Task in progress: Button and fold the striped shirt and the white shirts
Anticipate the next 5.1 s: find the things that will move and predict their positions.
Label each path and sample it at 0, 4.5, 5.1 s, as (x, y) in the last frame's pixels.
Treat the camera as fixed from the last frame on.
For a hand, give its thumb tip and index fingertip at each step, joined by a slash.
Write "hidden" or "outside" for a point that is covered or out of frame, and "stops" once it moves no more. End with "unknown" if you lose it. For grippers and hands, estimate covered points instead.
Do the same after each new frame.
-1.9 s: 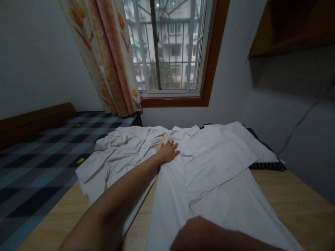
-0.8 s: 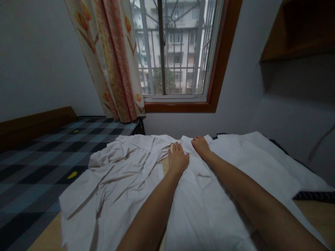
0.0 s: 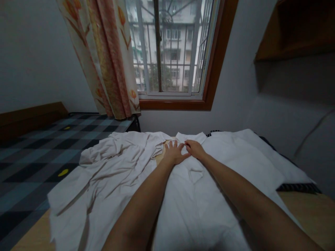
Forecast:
white button-up shirt: (199, 201) (202, 194) (201, 191)
left hand: (191, 153)/(183, 144) (198, 135)/(198, 136) (204, 138)/(203, 138)

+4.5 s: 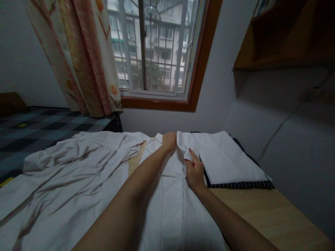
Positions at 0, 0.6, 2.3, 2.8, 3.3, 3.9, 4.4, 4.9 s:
white button-up shirt: (175, 199) (173, 196) (173, 233) (181, 247) outside (178, 198) (175, 190) (181, 190)
left hand: (177, 137)/(176, 139) (182, 141)/(181, 141) outside unknown

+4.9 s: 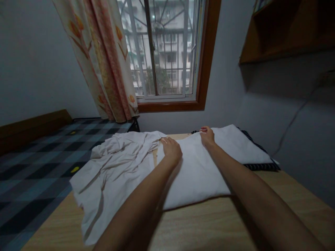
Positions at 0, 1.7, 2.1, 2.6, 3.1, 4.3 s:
white button-up shirt: (195, 172) (188, 176) (191, 175) (231, 134) (229, 142) (230, 146)
white button-up shirt: (116, 173) (116, 173) (116, 173) (116, 173) (116, 173) (173, 193)
left hand: (179, 149)/(173, 140) (162, 156)/(158, 154) (166, 177)/(165, 160) (215, 143)/(211, 130) (215, 183)/(213, 166) (140, 169)/(142, 168)
right hand: (201, 134)/(200, 129) (209, 168)/(208, 167) (213, 163)/(202, 148) (249, 130)/(249, 119) (239, 154)/(238, 145) (194, 160)/(194, 155)

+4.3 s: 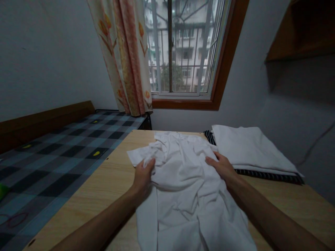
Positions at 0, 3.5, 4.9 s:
white button-up shirt: (184, 185) (198, 182) (185, 188)
left hand: (155, 158)/(156, 158) (180, 215)/(186, 192) (98, 128)/(91, 131)
right hand: (206, 157)/(206, 153) (227, 239)/(213, 210) (182, 173)/(181, 163)

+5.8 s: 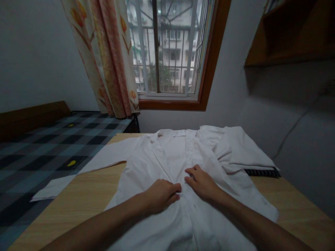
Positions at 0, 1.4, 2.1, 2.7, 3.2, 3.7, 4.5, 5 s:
white button-up shirt: (186, 188) (187, 175) (176, 183) (179, 183) (178, 183) (178, 180) (177, 177) (177, 174)
left hand: (178, 199)/(179, 196) (142, 130)/(141, 130) (157, 141)/(151, 137) (145, 137)/(143, 135) (149, 134)/(146, 135) (152, 130)/(151, 130) (161, 132)/(161, 131) (169, 140)/(161, 134)
right hand: (186, 178)/(184, 172) (239, 114)/(240, 115) unknown

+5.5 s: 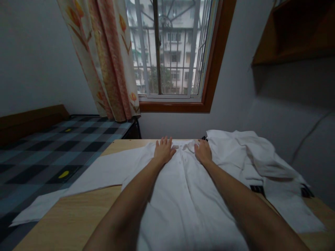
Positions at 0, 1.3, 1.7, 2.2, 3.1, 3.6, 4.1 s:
left hand: (176, 150)/(172, 139) (179, 146)/(178, 146) (181, 147)/(181, 147) (182, 147)/(181, 147) (180, 145)/(182, 145) (178, 144)/(180, 142) (184, 151)/(177, 143)
right hand: (196, 145)/(197, 141) (183, 146)/(182, 148) (183, 147)/(182, 149) (184, 148)/(182, 148) (183, 147)/(183, 149) (186, 145)/(184, 146) (183, 148)/(189, 142)

